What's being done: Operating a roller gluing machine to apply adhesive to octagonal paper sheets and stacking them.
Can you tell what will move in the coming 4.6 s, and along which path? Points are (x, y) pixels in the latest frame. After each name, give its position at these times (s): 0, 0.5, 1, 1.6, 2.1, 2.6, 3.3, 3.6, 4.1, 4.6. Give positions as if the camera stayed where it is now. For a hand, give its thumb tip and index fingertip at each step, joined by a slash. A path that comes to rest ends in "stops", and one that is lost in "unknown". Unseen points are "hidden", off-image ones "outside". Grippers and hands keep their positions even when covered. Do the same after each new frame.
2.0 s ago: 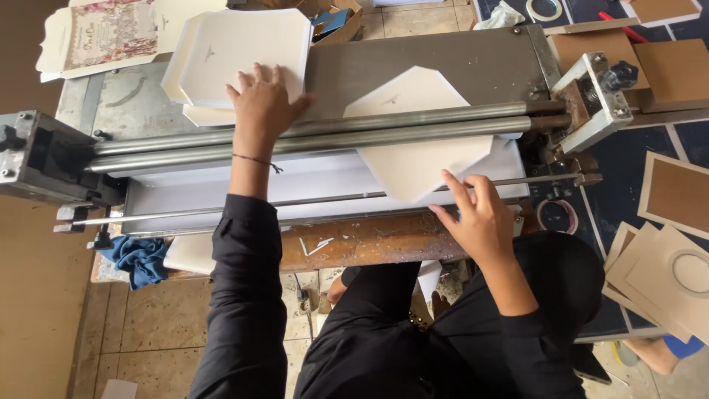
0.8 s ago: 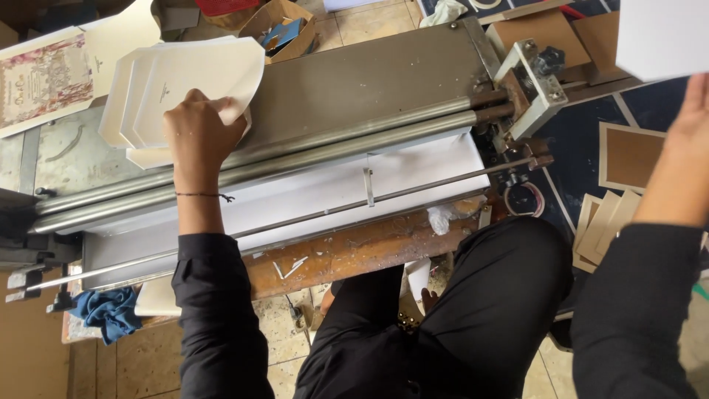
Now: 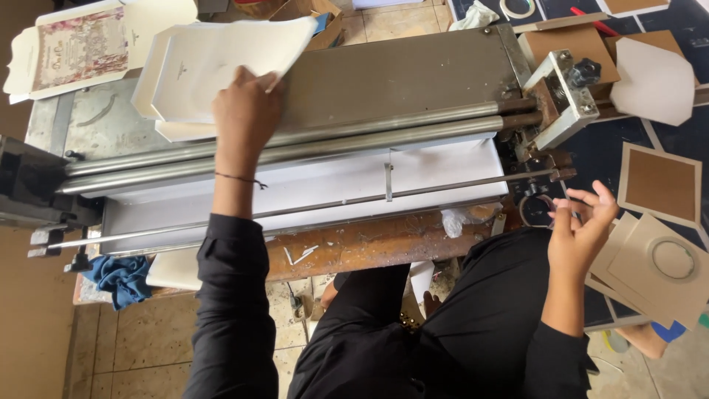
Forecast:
octagonal cream paper sheet: (244, 67) (372, 72) (392, 127) (401, 202) (570, 225) (600, 161) (638, 79) stops
octagonal cream paper sheet: hidden (218, 74) (218, 74) (220, 74) (330, 88) (380, 111) (370, 107) (402, 105) (376, 63) (390, 117)
left hand: (279, 84)/(279, 90) (389, 110)/(378, 87) (278, 96)/(248, 71) (245, 92)/(239, 97) (309, 127)/(345, 95) (370, 167)/(405, 140) (382, 166)/(399, 131) (366, 136)/(411, 115) (387, 96)/(363, 92) (319, 85)/(301, 58)
right hand: (570, 203)/(596, 183) (561, 197)/(588, 181) (440, 205)/(460, 175) (450, 230)/(441, 230) (633, 232)/(641, 229) unknown

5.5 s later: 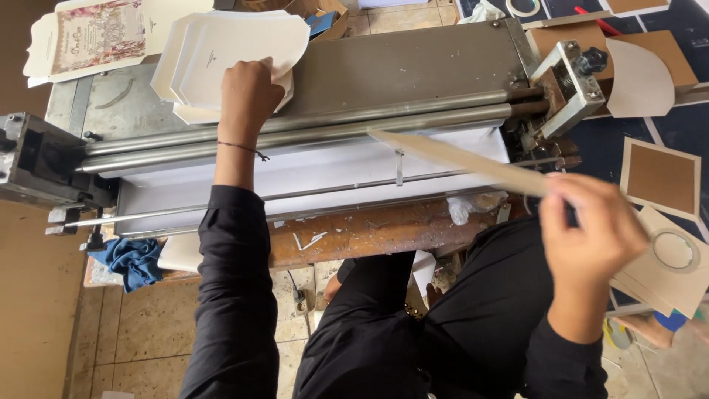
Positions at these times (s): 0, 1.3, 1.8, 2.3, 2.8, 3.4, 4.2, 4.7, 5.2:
octagonal cream paper sheet: (487, 168) (638, 135) (634, 144) (659, 171) (655, 170) (692, 62) hidden hidden hidden
octagonal cream paper sheet: (246, 58) (389, 92) (383, 93) (379, 94) (381, 93) (386, 90) (390, 81) stops
left hand: (259, 94)/(260, 86) (392, 143)/(415, 110) (387, 144)/(408, 110) (385, 152)/(405, 111) (382, 152)/(406, 109) (387, 154)/(409, 109) (424, 150)/(413, 100) (429, 149)/(414, 96) (432, 155)/(414, 99)
right hand: (564, 175)/(553, 184) (602, 203)/(625, 190) (598, 203)/(625, 188) (610, 205)/(621, 197) (616, 204)/(627, 193) outside (532, 73)/(530, 87) (521, 87)/(517, 100) (547, 64)/(542, 75)

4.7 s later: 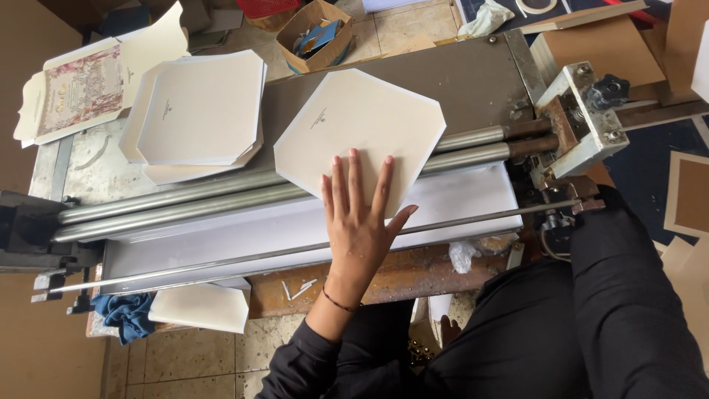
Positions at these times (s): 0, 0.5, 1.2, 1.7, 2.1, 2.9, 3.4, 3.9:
octagonal cream paper sheet: hidden hidden (618, 30) (634, 41) (653, 40) (649, 59) (654, 101) (654, 101)
octagonal cream paper sheet: (359, 137) (361, 140) (358, 147) (354, 151) (356, 149) (354, 148) (357, 159) (347, 163)
left hand: (417, 207)/(390, 156) (420, 214)/(390, 158) (420, 221)/(386, 165) (415, 221)/(380, 165) (417, 221)/(383, 165) (416, 220)/(381, 166) (418, 231)/(385, 180) (405, 227)/(375, 184)
right hand: (534, 113)/(529, 129) (568, 79)/(561, 93) (623, 72)/(629, 78) (627, 88)/(641, 80) (644, 90)/(645, 79) (673, 90)/(673, 76) (694, 180)/(638, 204) (633, 242)/(631, 225)

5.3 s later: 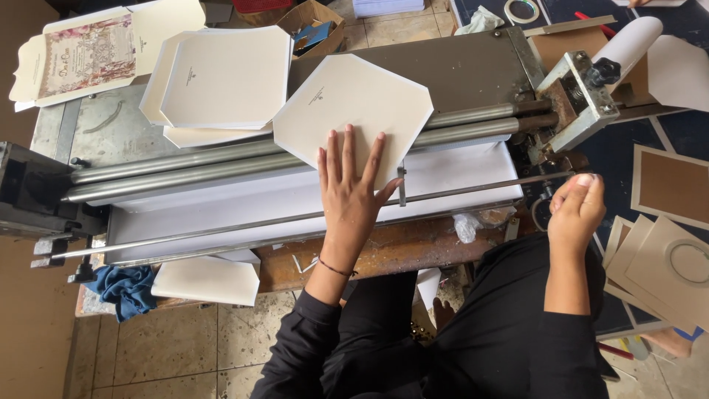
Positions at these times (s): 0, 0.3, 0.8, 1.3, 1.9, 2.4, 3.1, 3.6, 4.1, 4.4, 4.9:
right hand: (587, 178)/(566, 192) (583, 176)/(556, 207) (592, 178)/(543, 193) (605, 181)/(553, 192) (603, 180)/(553, 192) stops

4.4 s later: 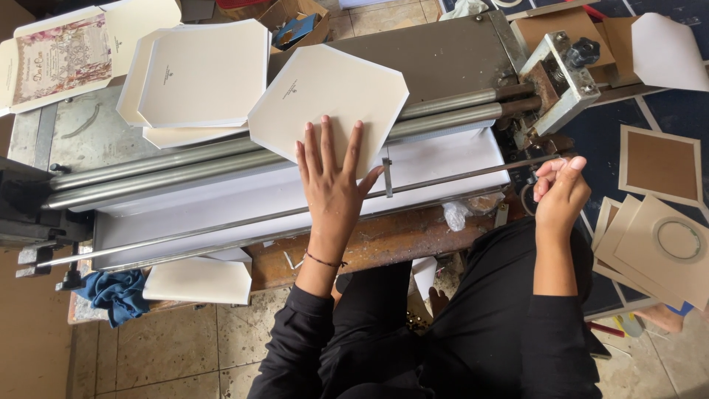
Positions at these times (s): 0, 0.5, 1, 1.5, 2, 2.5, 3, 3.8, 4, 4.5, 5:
octagonal cream paper sheet: (328, 107) (329, 108) (328, 108) (328, 108) (327, 108) (333, 111) (372, 77) (365, 63) (370, 79) (385, 144) (392, 187)
left hand: (384, 164)/(359, 122) (387, 165)/(359, 122) (386, 164)/(358, 122) (386, 165)/(358, 122) (386, 165)/(358, 122) (394, 171)/(363, 125) (395, 110)/(382, 82) (391, 91)/(371, 73) (387, 104)/(369, 84) (276, 117)/(241, 81) (239, 87)/(231, 97)
right hand: (582, 161)/(538, 175) (582, 161)/(537, 175) (581, 161)/(537, 176) (580, 161)/(536, 176) (580, 161)/(536, 176) (581, 161)/(536, 176) (580, 162)/(534, 178) (579, 164)/(533, 179) (560, 167)/(525, 182) (426, 190)/(423, 178) (478, 212)/(476, 216)

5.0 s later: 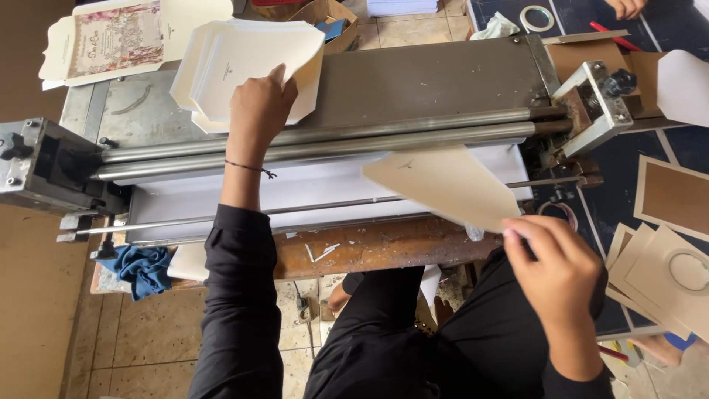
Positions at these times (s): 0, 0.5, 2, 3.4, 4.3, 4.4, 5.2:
octagonal cream paper sheet: (445, 186) (663, 65) (615, 59) stops
octagonal cream paper sheet: (261, 67) (362, 109) (415, 69) (452, 191) (623, 156) (620, 150) (622, 157)
octagonal cream paper sheet: hidden (257, 71) (257, 71) (257, 68) (267, 67) (266, 65) (412, 105)
left hand: (288, 81)/(279, 89) (357, 161)/(384, 129) (422, 105)/(400, 79) (290, 87)/(279, 99) (317, 92)/(285, 65) (298, 77)/(283, 59) (401, 157)/(434, 124)
right hand: (513, 220)/(511, 223) outside (627, 186)/(636, 176) (524, 227)/(508, 230) (596, 219)/(610, 233) (597, 219)/(609, 234) (601, 227)/(616, 222)

